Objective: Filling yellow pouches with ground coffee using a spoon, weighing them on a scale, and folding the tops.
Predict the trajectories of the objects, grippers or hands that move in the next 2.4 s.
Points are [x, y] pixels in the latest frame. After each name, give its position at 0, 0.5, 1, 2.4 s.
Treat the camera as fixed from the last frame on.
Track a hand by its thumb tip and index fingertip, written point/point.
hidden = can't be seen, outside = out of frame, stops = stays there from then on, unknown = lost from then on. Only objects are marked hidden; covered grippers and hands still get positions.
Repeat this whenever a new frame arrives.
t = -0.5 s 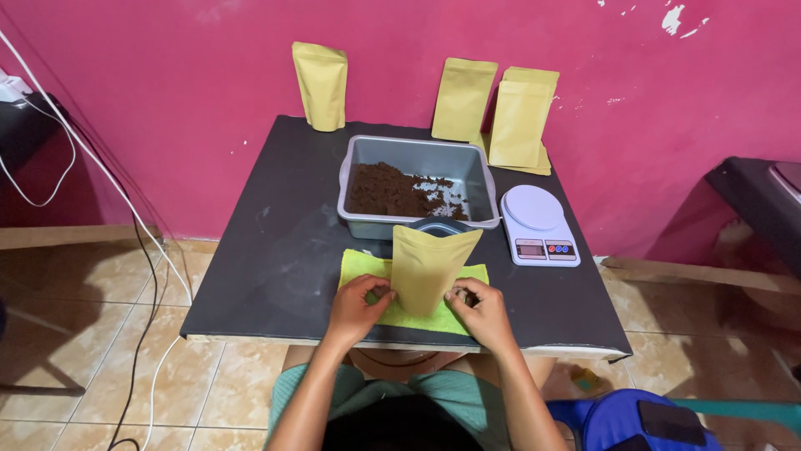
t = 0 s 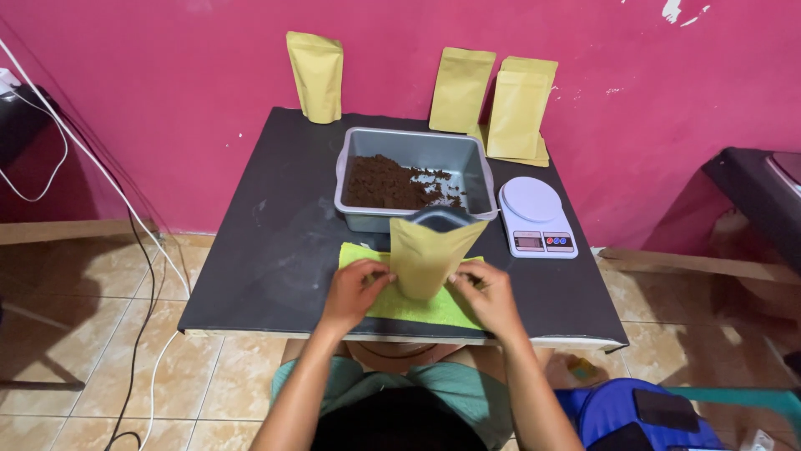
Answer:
yellow stand-up pouch: [429, 257] [438, 239] [432, 254] [443, 261]
left hand: [390, 281]/[391, 276] [401, 257]/[398, 246] [391, 289]/[394, 275] [396, 279]/[400, 271]
right hand: [453, 280]/[450, 277] [469, 258]/[465, 247] [451, 283]/[452, 266] [447, 301]/[453, 303]

